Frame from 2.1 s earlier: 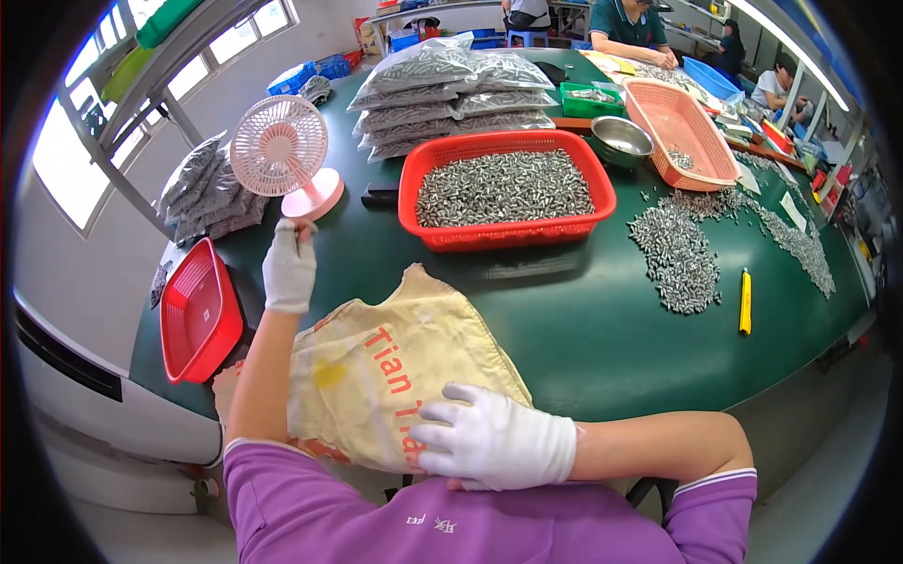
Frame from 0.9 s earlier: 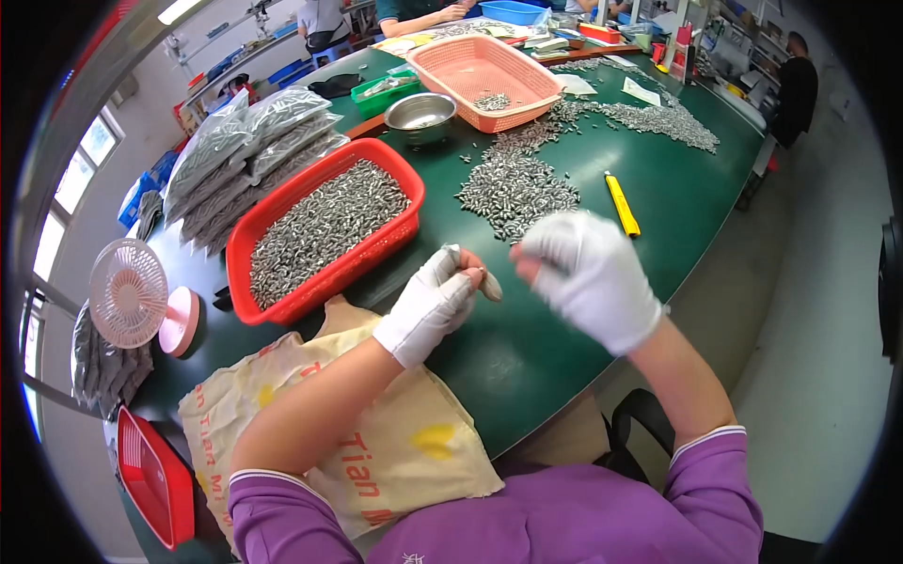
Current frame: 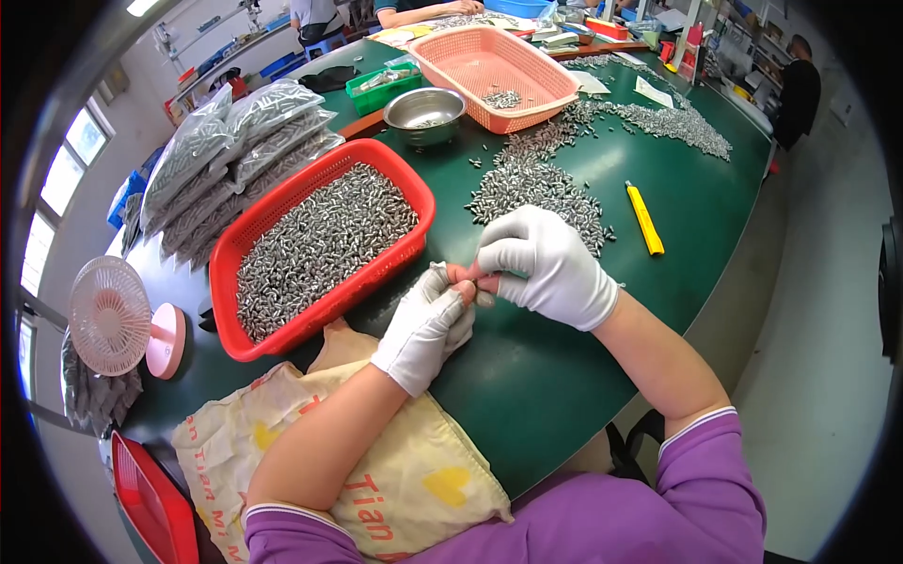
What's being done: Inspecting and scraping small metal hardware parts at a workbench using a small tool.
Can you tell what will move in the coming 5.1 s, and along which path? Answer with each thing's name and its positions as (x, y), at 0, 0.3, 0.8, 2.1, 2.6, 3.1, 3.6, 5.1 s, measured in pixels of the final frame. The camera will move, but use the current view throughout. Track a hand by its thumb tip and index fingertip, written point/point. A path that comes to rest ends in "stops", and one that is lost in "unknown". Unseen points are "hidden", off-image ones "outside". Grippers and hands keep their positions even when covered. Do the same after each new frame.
right hand: (488, 282)/(487, 266) (486, 284)/(485, 268) (488, 282)/(487, 265) (528, 227)/(527, 215) (509, 257)/(511, 245) (496, 268)/(497, 254) (490, 276)/(486, 260) (483, 286)/(483, 270)

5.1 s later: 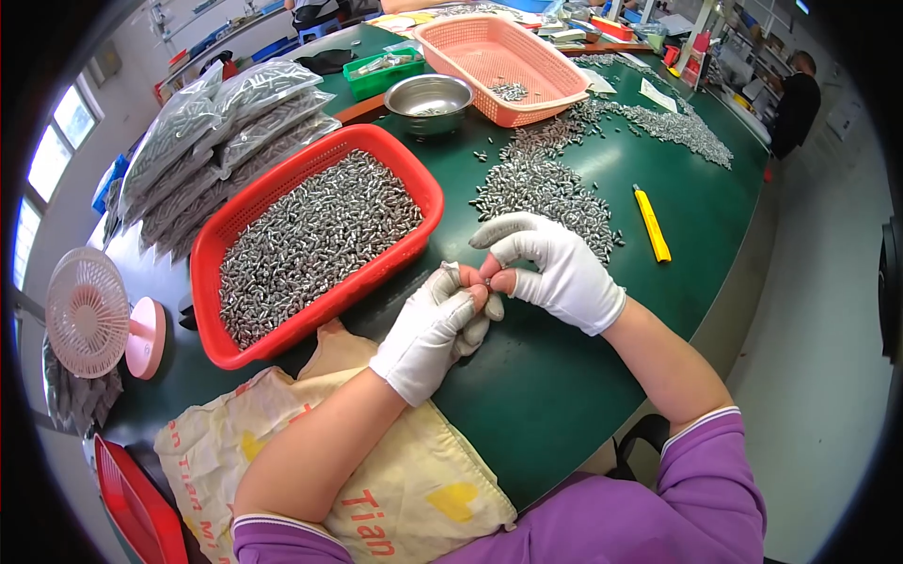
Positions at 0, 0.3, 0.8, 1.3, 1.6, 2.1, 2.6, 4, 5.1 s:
small silver metal part: hidden hidden hidden hidden hidden hidden hidden (498, 269) (489, 288)
left hand: (483, 284)/(482, 286) (487, 288)/(484, 288) (480, 282)/(486, 285) (482, 283)/(480, 283) (480, 281)/(480, 284) (434, 250)/(479, 261) (411, 249)/(478, 251) (479, 282)/(488, 274) (483, 284)/(487, 284)
right hand: (492, 290)/(492, 273) (495, 288)/(489, 269) (497, 287)/(497, 271) (535, 237)/(536, 228) (510, 263)/(511, 244) (528, 245)/(528, 235) (482, 319)/(475, 291) (504, 278)/(510, 255) (501, 294)/(501, 274)

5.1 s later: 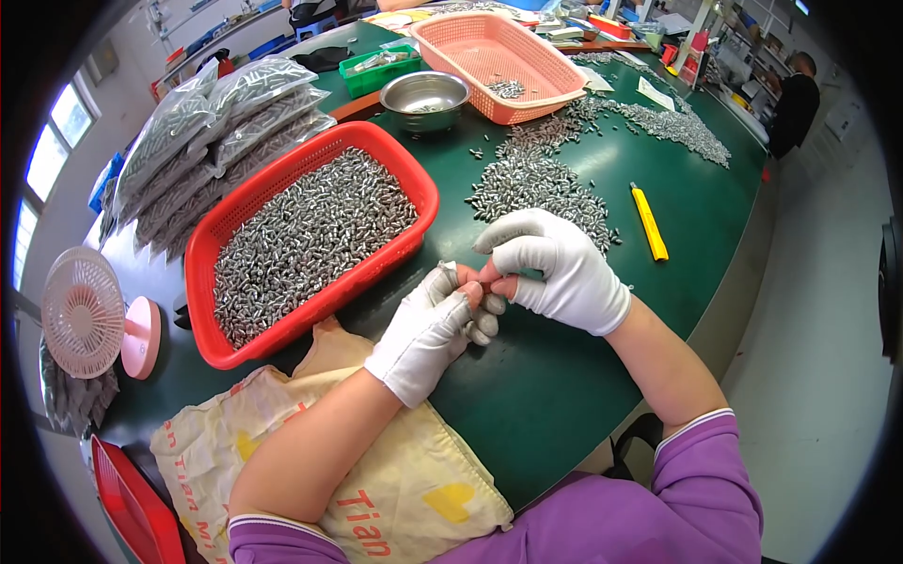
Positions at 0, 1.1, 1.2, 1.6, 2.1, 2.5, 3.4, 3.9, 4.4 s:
right hand: (497, 293)/(497, 272) (497, 276)/(501, 257) (497, 286)/(498, 269) (496, 288)/(494, 270) (498, 291)/(499, 272) (498, 292)/(496, 273) (495, 294)/(506, 275) (492, 294)/(507, 274) (545, 211)/(548, 190)

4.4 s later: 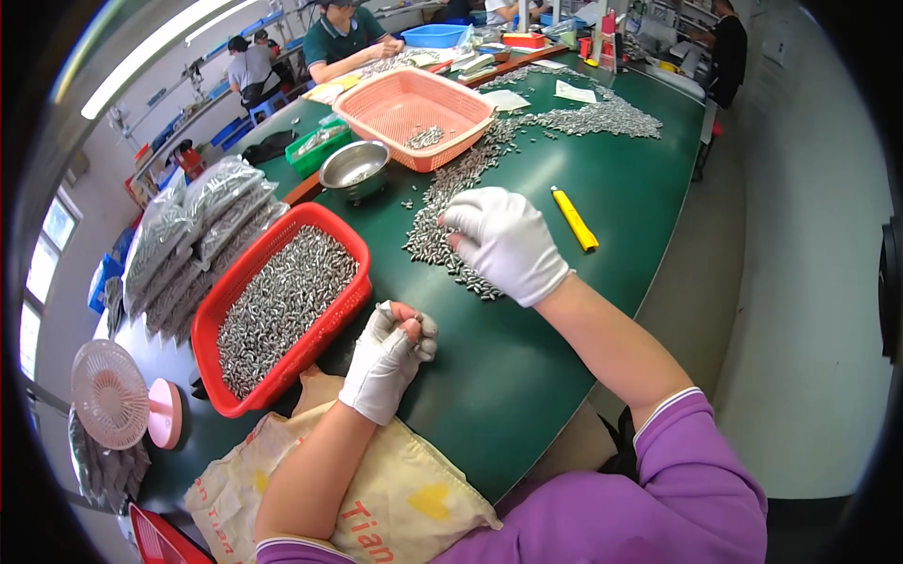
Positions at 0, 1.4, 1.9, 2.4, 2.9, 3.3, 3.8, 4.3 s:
yellow utility knife: (574, 220) (545, 420) (530, 424) (521, 428) (519, 425) (519, 426) (525, 411) (560, 215)
small silver metal part: (419, 320) (481, 410) (485, 416) (486, 416) (487, 417) (486, 417) (485, 417) (413, 355)
left hand: (415, 322)/(411, 317) (465, 414)/(468, 405) (464, 420)/(473, 412) (465, 422)/(466, 418) (467, 424)/(466, 418) (464, 423)/(465, 419) (466, 417)/(466, 412) (408, 354)/(409, 349)
right hand: (460, 240)/(456, 222) (573, 453)/(551, 411) (558, 464)/(532, 421) (559, 463)/(525, 425) (558, 461)/(525, 423) (552, 466)/(524, 424) (567, 441)/(532, 401) (564, 242)/(554, 220)

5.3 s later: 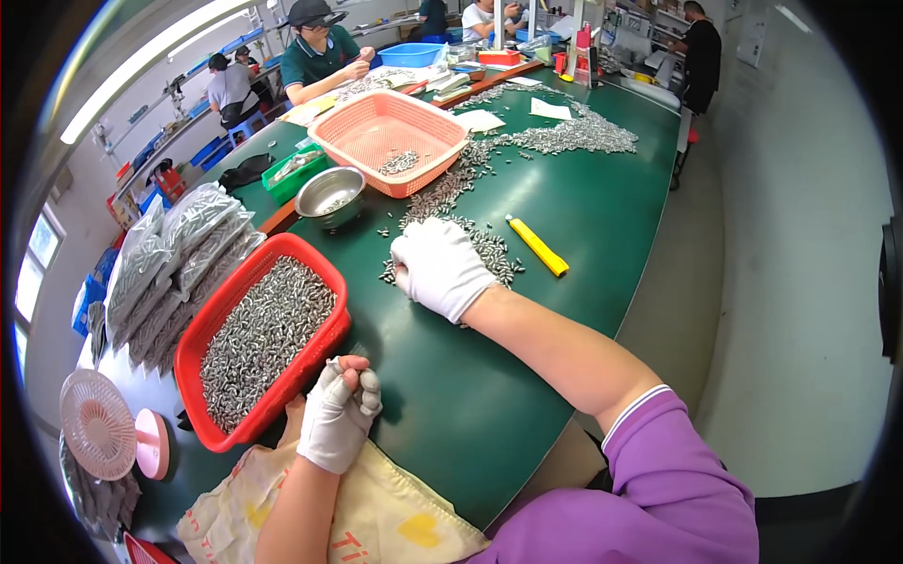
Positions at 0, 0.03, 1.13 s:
right hand: (397, 269)/(402, 263) (393, 271)/(399, 264) (384, 357)/(380, 347)

